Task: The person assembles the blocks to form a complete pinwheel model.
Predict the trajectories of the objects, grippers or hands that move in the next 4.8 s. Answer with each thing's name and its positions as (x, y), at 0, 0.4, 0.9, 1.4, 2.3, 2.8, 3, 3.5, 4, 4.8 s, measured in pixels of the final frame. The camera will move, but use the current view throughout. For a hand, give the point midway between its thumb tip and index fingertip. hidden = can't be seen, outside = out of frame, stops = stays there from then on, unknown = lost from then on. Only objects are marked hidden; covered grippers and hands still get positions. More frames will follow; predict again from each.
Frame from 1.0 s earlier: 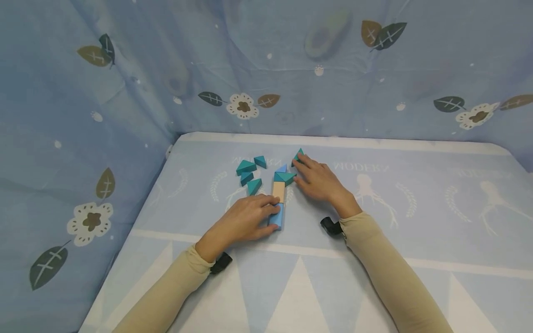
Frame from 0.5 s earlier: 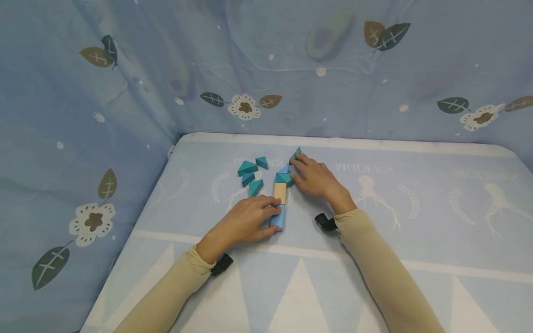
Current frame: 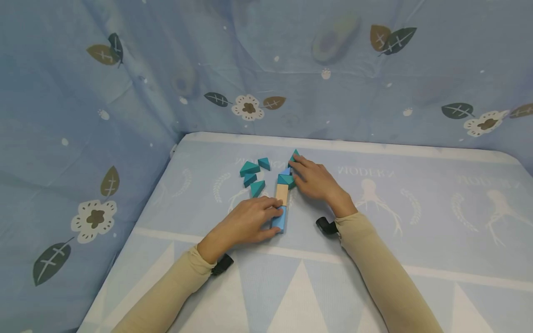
large teal triangular block: (295, 154) (291, 158) (288, 160) (287, 160) (286, 161) (286, 161) (286, 162) (285, 162) hidden hidden

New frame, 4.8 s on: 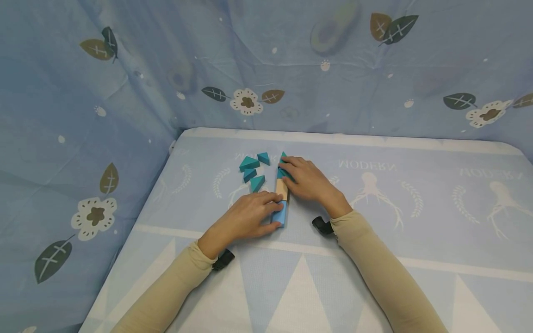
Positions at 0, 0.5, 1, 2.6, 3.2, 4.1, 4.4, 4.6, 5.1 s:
left hand: (280, 216) (280, 216) (280, 216) (280, 216) (280, 216) (271, 191) (262, 169) (262, 163) (263, 164)

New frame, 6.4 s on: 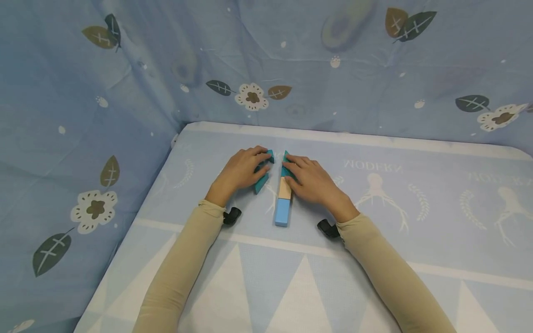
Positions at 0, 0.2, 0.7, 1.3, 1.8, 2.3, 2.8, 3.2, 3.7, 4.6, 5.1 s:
small dark teal triangular block: (271, 155) (271, 155) (273, 156) (275, 158) (275, 159) (277, 158) (279, 160) stops
left hand: (268, 162) (269, 162) (270, 163) (272, 165) (273, 164) (274, 164) (276, 165) (276, 166) stops
right hand: (281, 171) (281, 171) (276, 175) (278, 197) (276, 203) stops

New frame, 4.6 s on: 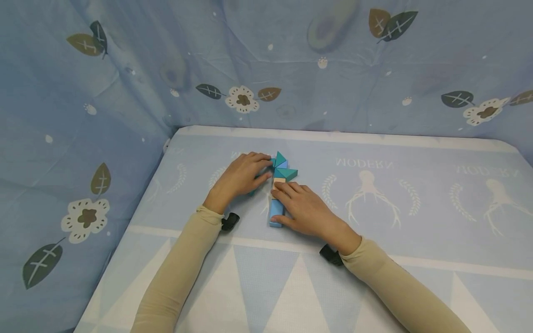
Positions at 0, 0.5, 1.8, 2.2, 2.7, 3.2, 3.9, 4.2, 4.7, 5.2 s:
left hand: (270, 169) (270, 169) (241, 159) (240, 162) (244, 172) (242, 177) (236, 165) (240, 166) (244, 167) (249, 168)

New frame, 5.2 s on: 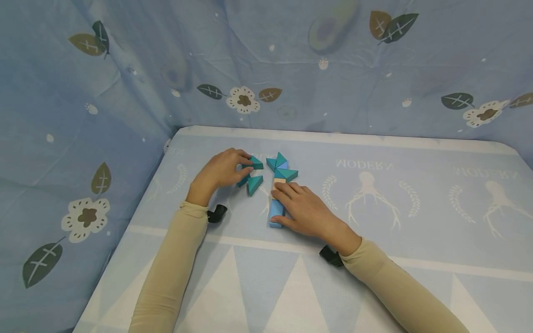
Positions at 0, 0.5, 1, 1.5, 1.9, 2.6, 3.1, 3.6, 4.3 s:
large teal triangular block: (255, 163) (257, 164) (260, 165) (263, 165) (265, 165) stops
left hand: (249, 168) (253, 170) (257, 171) (259, 172) stops

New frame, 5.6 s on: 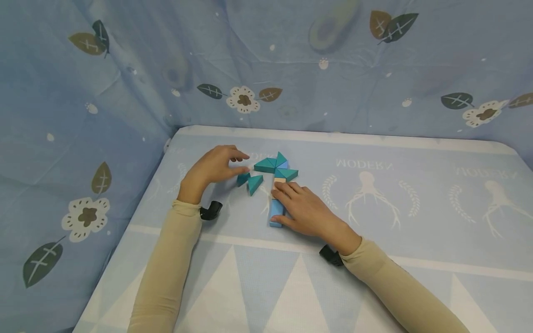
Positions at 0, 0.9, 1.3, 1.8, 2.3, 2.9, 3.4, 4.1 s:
left hand: (246, 165) (253, 177) (249, 184) (250, 187) (248, 194) (242, 186) (241, 185) (245, 184)

